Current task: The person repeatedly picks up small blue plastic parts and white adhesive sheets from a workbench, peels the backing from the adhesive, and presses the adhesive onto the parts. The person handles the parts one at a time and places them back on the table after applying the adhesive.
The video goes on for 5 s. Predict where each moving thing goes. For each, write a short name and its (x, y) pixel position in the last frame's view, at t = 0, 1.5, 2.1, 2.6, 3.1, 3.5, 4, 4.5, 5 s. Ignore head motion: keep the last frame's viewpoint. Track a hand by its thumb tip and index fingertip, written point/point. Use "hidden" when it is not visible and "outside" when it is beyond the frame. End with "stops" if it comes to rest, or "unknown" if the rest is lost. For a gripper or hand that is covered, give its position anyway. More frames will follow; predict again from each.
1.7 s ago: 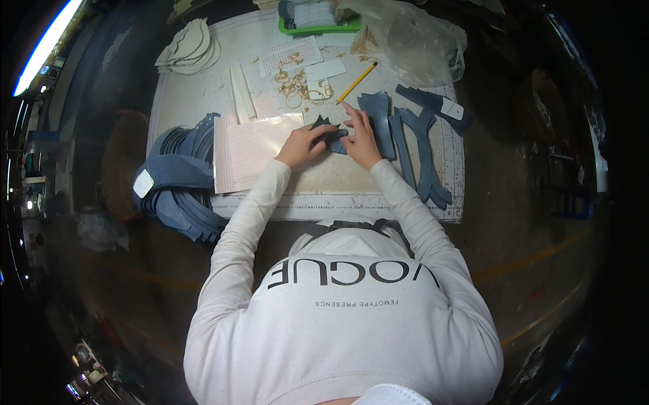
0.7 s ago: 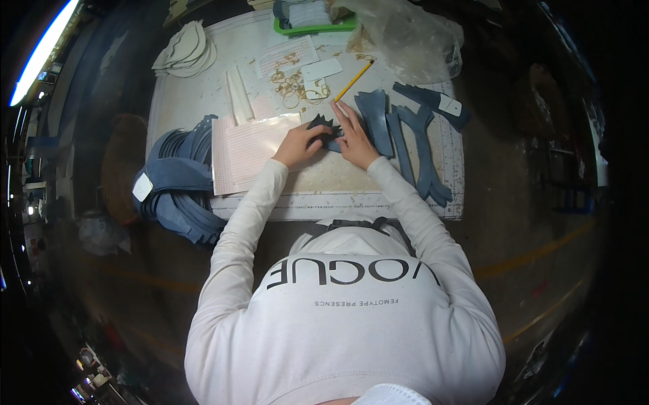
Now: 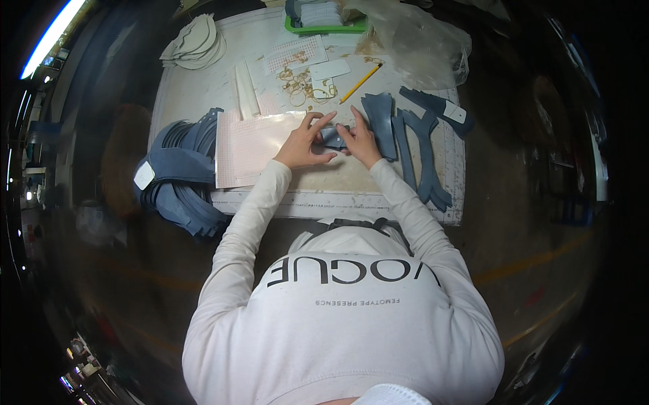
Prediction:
left hand: (333, 153)/(332, 113) (245, 161)/(227, 157) (288, 160)/(290, 164) (290, 160)/(291, 161) (291, 159)/(293, 161) (290, 161)/(295, 163) (290, 162)/(293, 164) (305, 169)/(309, 178) (336, 147)/(337, 136)
right hand: (340, 133)/(351, 106) (307, 174)/(296, 156) (301, 164)/(298, 157) (298, 162)/(299, 156) (299, 161)/(301, 157) (300, 159)/(300, 155) (298, 162)/(291, 144) (318, 146)/(317, 131) (344, 140)/(346, 138)

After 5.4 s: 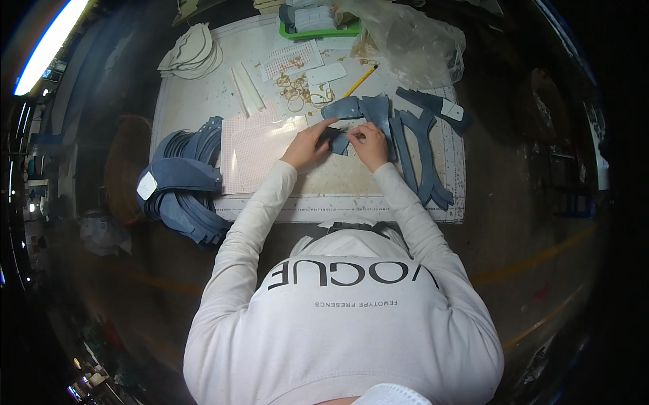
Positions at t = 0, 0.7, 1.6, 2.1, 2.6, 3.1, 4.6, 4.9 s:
stack of short blue pieces: (337, 141) (335, 140) (335, 139) (339, 138) (342, 108) (346, 115) (312, 128) (323, 136)
left hand: (332, 148)/(335, 133) (332, 152)/(333, 142) (328, 151)/(333, 138) (327, 146)/(333, 131) (338, 116)/(331, 101) (348, 125)/(341, 109) (307, 132)/(319, 128) (325, 136)/(329, 136)
right hand: (347, 139)/(349, 137) (344, 143)/(341, 125) (343, 143)/(345, 126) (348, 147)/(339, 127) (349, 110)/(352, 96) (360, 109)/(356, 99) (331, 116)/(315, 111) (331, 148)/(319, 129)

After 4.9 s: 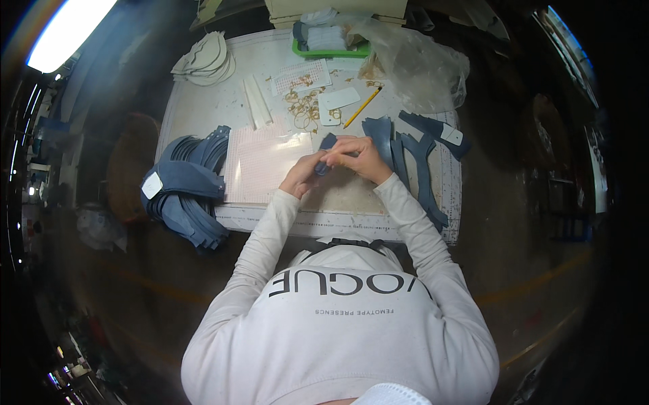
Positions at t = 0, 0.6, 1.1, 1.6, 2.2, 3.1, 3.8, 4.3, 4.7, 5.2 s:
stack of short blue pieces: (326, 154) (338, 151) (332, 125) stops
stack of long flared blue pieces: (381, 140) (381, 140) (379, 152) (343, 162) (335, 175) (341, 162) stops
pink sticker sheet: (270, 167) (270, 167) (270, 167) (270, 167) (279, 163) (274, 100) stops
pink sticker sheet: hidden hidden hidden hidden hidden (253, 173) (259, 152) (279, 162) stops
left hand: (328, 154)/(331, 154) (334, 157)/(327, 148) (348, 146)/(345, 140) (329, 175)/(328, 163) (265, 160)/(248, 154) (244, 191)/(229, 191) (214, 166)/(214, 163) (308, 186)/(318, 194) (307, 177)/(314, 180) (310, 178)/(313, 177)
right hand: (332, 166)/(323, 146) (337, 142)/(338, 127) (377, 143)/(373, 122) (356, 164)/(357, 148) (350, 168)/(351, 158) (303, 97)/(307, 87) (332, 160)/(328, 136) (307, 167)/(308, 150) (318, 178)/(315, 168) (320, 179)/(319, 172)

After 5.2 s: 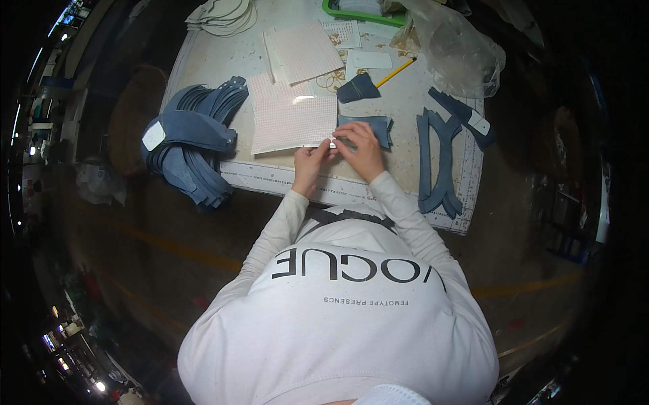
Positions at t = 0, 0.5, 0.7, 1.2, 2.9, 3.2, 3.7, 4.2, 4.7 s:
stack of long flared blue pieces: (364, 127) (364, 127) (364, 127) (364, 127) (364, 127) (364, 127) (369, 128) (377, 129) (375, 127)
left hand: (327, 141)/(331, 140) (324, 142)/(329, 145) (324, 142)/(329, 144) (321, 142)/(329, 145) (312, 147)/(312, 150) (310, 148)/(310, 151) (356, 139)/(356, 129) (369, 140)/(371, 127) (365, 131)/(373, 119)
right hand: (338, 143)/(338, 136) (337, 142)/(338, 139) (335, 142)/(331, 130) (335, 141)/(329, 118) (321, 150)/(301, 124) (319, 149)/(303, 122) (390, 135)/(393, 131) (384, 132)/(387, 130) (386, 131)/(388, 128)

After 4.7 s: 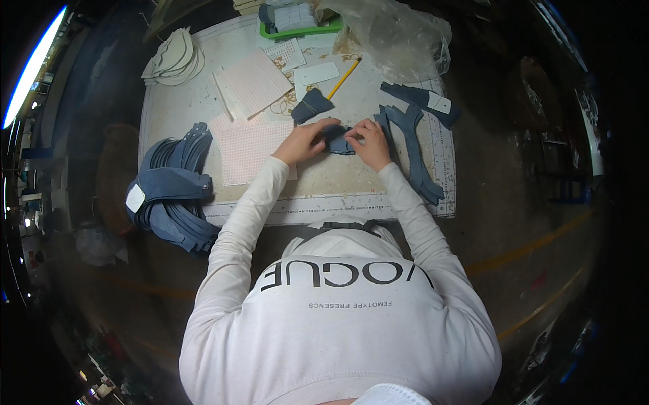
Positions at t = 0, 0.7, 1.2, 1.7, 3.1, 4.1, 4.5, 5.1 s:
right hand: (349, 138)/(350, 135) (345, 141)/(340, 130) (345, 140)/(347, 128) (348, 140)/(342, 120) (351, 139)/(349, 127) (348, 135)/(347, 129) (355, 129)/(357, 121) (345, 141)/(347, 134)

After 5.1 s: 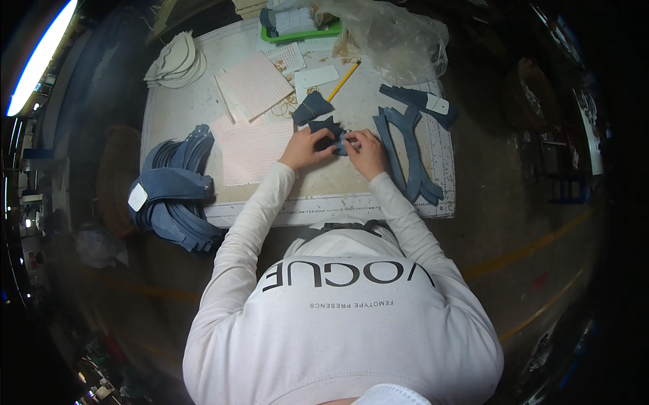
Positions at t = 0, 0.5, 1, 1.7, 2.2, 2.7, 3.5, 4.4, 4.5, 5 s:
stack of long flared blue pieces: (329, 135) (329, 138) (331, 140) (306, 107) (313, 106) stops
pink sticker sheet: (256, 153) (256, 153) (256, 153) (258, 163) (262, 167) (265, 163) (269, 163) (240, 96) stops
thin stack of flared blue pieces: hidden hidden hidden (304, 152) (304, 152) (304, 152) (304, 152) (304, 152) (320, 148) (332, 142)
left hand: (333, 152)/(332, 135) (329, 149)/(330, 121) (337, 153)/(335, 126) (239, 180)/(222, 176) (238, 183)/(234, 182) (290, 181)/(297, 183) (289, 179)/(297, 183) (274, 126)/(275, 126) (315, 137)/(311, 132) (335, 152)/(338, 134)
right hand: (345, 142)/(347, 136) (349, 132)/(346, 127) (345, 136)/(346, 132) (326, 95)/(321, 83) (306, 143)/(300, 136) (299, 179)/(294, 173) (299, 180)/(291, 168) (350, 142)/(351, 140) stops

